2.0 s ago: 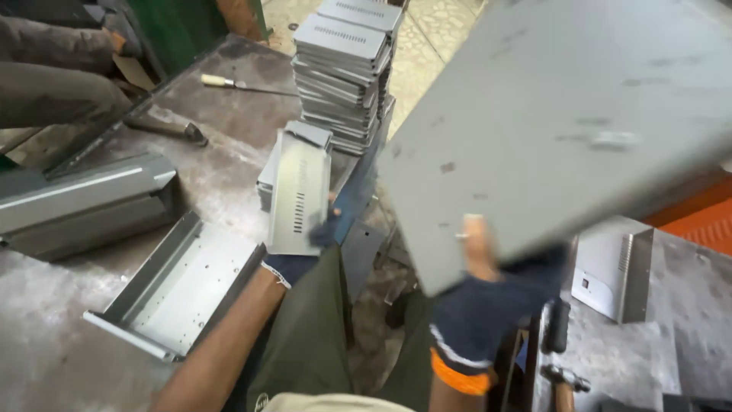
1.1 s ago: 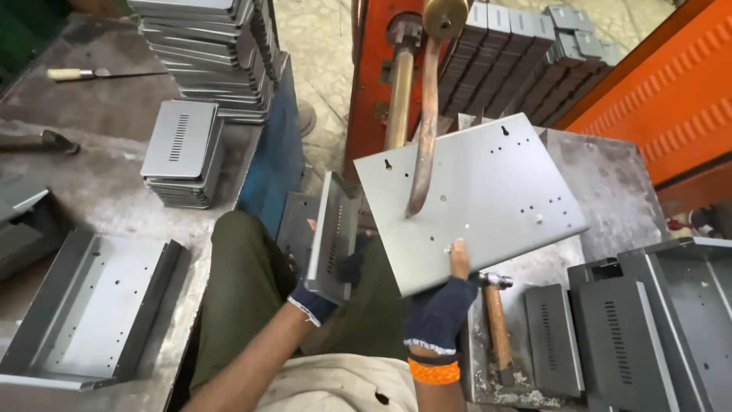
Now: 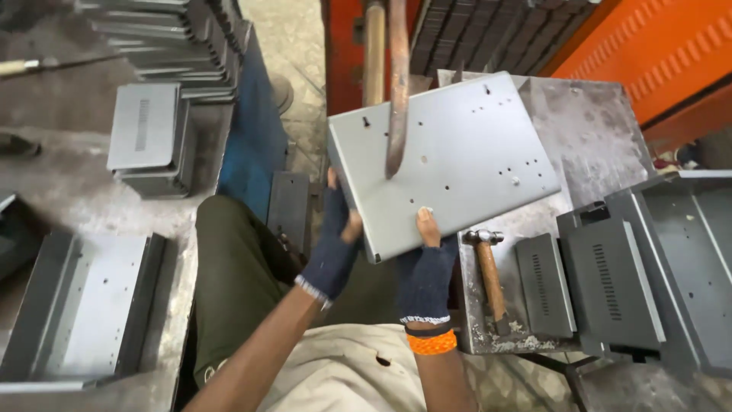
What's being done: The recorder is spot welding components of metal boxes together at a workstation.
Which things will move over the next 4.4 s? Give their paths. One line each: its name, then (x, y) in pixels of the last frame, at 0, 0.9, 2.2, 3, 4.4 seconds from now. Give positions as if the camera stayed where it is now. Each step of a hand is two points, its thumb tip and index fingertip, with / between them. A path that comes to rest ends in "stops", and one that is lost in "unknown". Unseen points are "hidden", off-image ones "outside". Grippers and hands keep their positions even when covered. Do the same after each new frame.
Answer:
grey sheet metal box body: (444, 162) (439, 113) (451, 132) (441, 122) (386, 148)
small vented metal end panel: (349, 195) (352, 144) (373, 191) (414, 210) (405, 229)
left hand: (355, 202)/(329, 168) (386, 200)/(333, 118) (334, 143)/(337, 123) (348, 157)/(368, 153) (350, 167)/(331, 151)
right hand: (424, 221)/(418, 204) (425, 147)/(424, 149) (450, 195)/(449, 179) (484, 169)/(470, 164) (462, 147)/(455, 146)

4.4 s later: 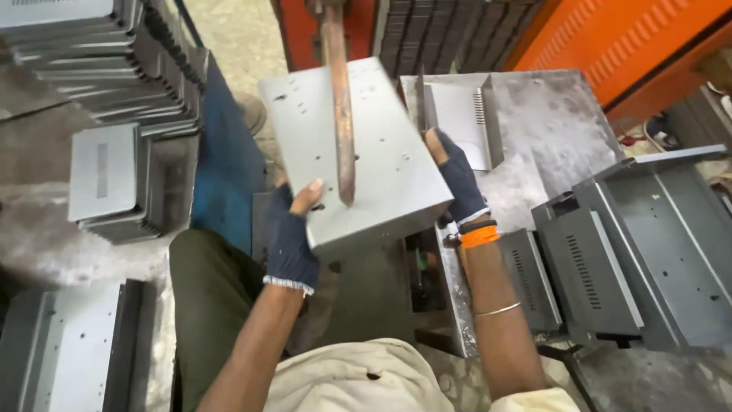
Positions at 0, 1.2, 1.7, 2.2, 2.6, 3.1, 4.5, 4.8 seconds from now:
grey sheet metal box body: (355, 154) (326, 157) (331, 161) (333, 150) (331, 150) (333, 132) (414, 122) (415, 128)
small vented metal end panel: (383, 232) (396, 205) (394, 204) (394, 198) (390, 198) (374, 208) hidden hidden
wooden-handled ball-peen hammer: hidden (405, 283) (368, 275) (382, 272) (366, 266) (439, 245) (463, 263) (463, 263)
left hand: (318, 178)/(299, 165) (326, 185)/(306, 187) (325, 181)/(307, 186) (317, 179)/(303, 183) (317, 179)/(302, 182) (315, 175)/(294, 162) (391, 219)/(341, 149) (356, 222)/(348, 197)
right hand: (430, 145)/(424, 144) (397, 268)/(396, 258) (354, 259)/(363, 263) (373, 269)/(383, 252) (351, 258)/(369, 240) (434, 244)/(453, 238) (470, 137)/(461, 143) (464, 158)/(453, 157)

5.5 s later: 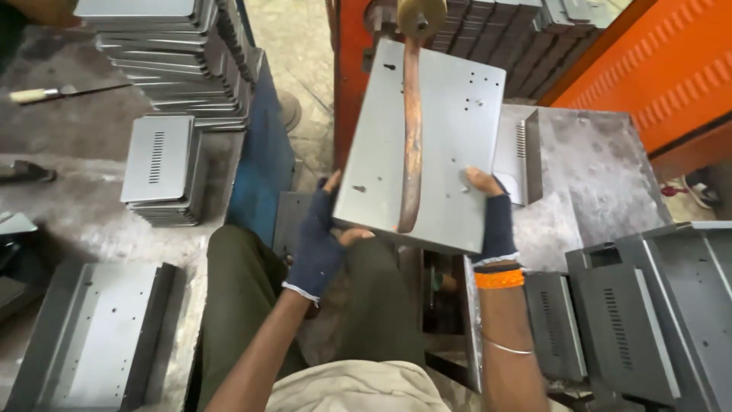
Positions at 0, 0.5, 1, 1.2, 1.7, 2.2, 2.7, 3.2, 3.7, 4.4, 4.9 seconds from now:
grey sheet metal box body: (421, 147) (386, 136) (401, 134) (432, 174) (429, 203) (478, 185) (480, 193) (475, 179) (481, 188) (382, 263) (309, 167)
small vented metal end panel: (403, 240) (364, 228) (369, 224) (399, 244) (390, 238) hidden hidden hidden hidden (402, 260) hidden
left hand: (379, 239)/(342, 175) (341, 229)/(314, 169) (349, 218)/(321, 160) (388, 228)/(337, 182) (398, 199)/(377, 158) (396, 220)/(383, 164) (392, 224)/(380, 172) (396, 206)/(382, 157) (343, 173)/(389, 165) (331, 235)/(332, 250) (374, 167)/(348, 173)
right hand: (473, 173)/(464, 168) (437, 172)/(427, 164) (456, 179)/(451, 168) (473, 209)/(470, 203) (418, 166)/(427, 183) (432, 177)/(441, 181) (436, 184)/(438, 181) (435, 167)/(440, 170) (438, 175)/(446, 181) (474, 241)/(473, 230) (389, 231)/(413, 183)

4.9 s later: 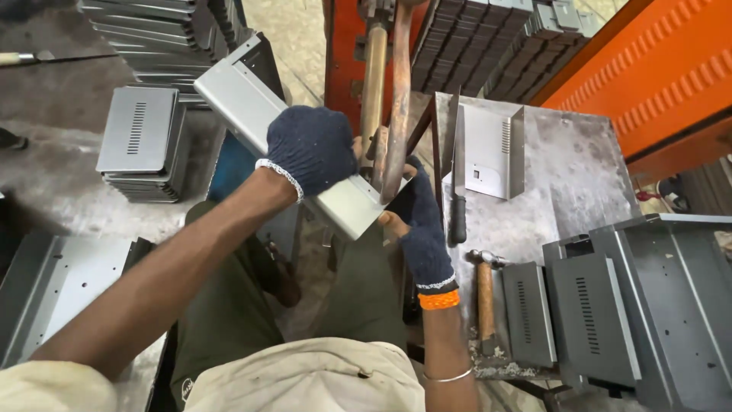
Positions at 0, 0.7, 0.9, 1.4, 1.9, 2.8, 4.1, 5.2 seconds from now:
grey sheet metal box body: (292, 143) (295, 135) (296, 140) (309, 129) (306, 151) (311, 254) outside hidden
wooden-handled ball-peen hammer: (485, 300) (485, 300) (485, 300) (485, 300) (485, 300) (468, 354) (483, 267) (483, 267)
grey sheet metal box body: (69, 298) (69, 298) (69, 298) (69, 298) (69, 298) (69, 298) hidden (48, 312)
left hand: (358, 147)/(332, 152) (355, 145)/(339, 146) (352, 153)/(339, 155) (361, 143)/(348, 142) (359, 160)/(343, 162) (360, 222)/(335, 236) outside/(624, 407) (122, 328)/(109, 310)
right hand: (371, 211)/(396, 164) (374, 207)/(396, 165) (380, 215)/(398, 173) (409, 177)/(406, 159) (420, 196)/(426, 172) (457, 337)/(450, 320) outside (184, 296)/(198, 291)

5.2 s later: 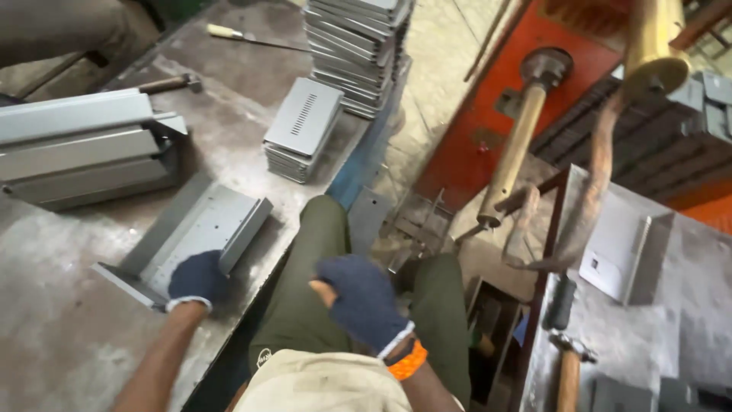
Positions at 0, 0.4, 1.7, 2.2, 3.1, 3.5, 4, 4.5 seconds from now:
grey sheet metal box body: (189, 243) (292, 213) (663, 183) (709, 343) (596, 315) (590, 306) (624, 283) (621, 247)
small vented metal end panel: (303, 114) (303, 114) (353, 195) (428, 246) (460, 284) (466, 269) (487, 264) (500, 234)
left hand: (226, 280)/(223, 260) (249, 169)/(262, 153) (355, 188)/(365, 187) (438, 233)/(453, 242) (457, 254)/(460, 271) (486, 233)/(478, 254) (508, 347)/(486, 230) (519, 305)/(502, 201)
right hand: (315, 286)/(326, 286) (303, 240)/(316, 194) (614, 246)/(674, 261) (684, 384)/(677, 351) (547, 357)/(534, 337) (549, 349)/(540, 329) (573, 325)/(568, 301) (580, 288)/(583, 273)

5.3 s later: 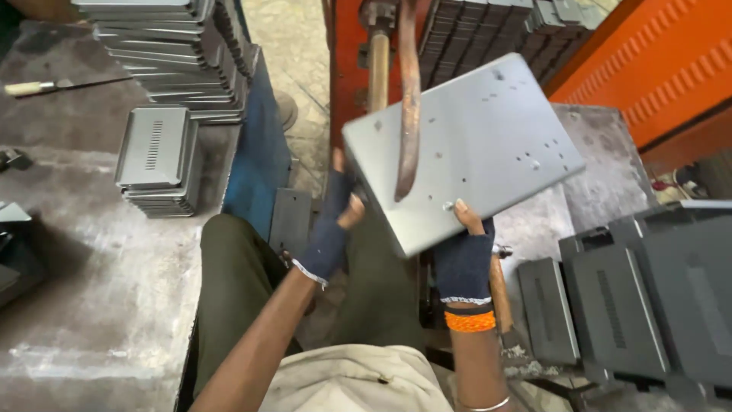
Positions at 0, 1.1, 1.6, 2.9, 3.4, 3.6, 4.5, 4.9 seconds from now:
grey sheet metal box body: (463, 154) (457, 142) (465, 141) (411, 139) (385, 127) (384, 121) (437, 186) (471, 178)
small vented metal end panel: (372, 200) (418, 227) (429, 229) (394, 229) (353, 216) (359, 208) hidden hidden
left hand: (365, 194)/(341, 156) (363, 177)/(376, 169) (371, 179)/(386, 173) (360, 215)/(321, 152) (319, 200)/(294, 153) (330, 195)/(305, 145) (390, 195)/(370, 143) (389, 202)/(378, 148)
right hand: (461, 200)/(461, 187) (488, 173)/(490, 176) (507, 188)/(491, 179) (467, 167)/(453, 160) (435, 156)/(425, 147) (447, 157)/(430, 146) (422, 155)/(432, 167) (437, 152)/(446, 168)

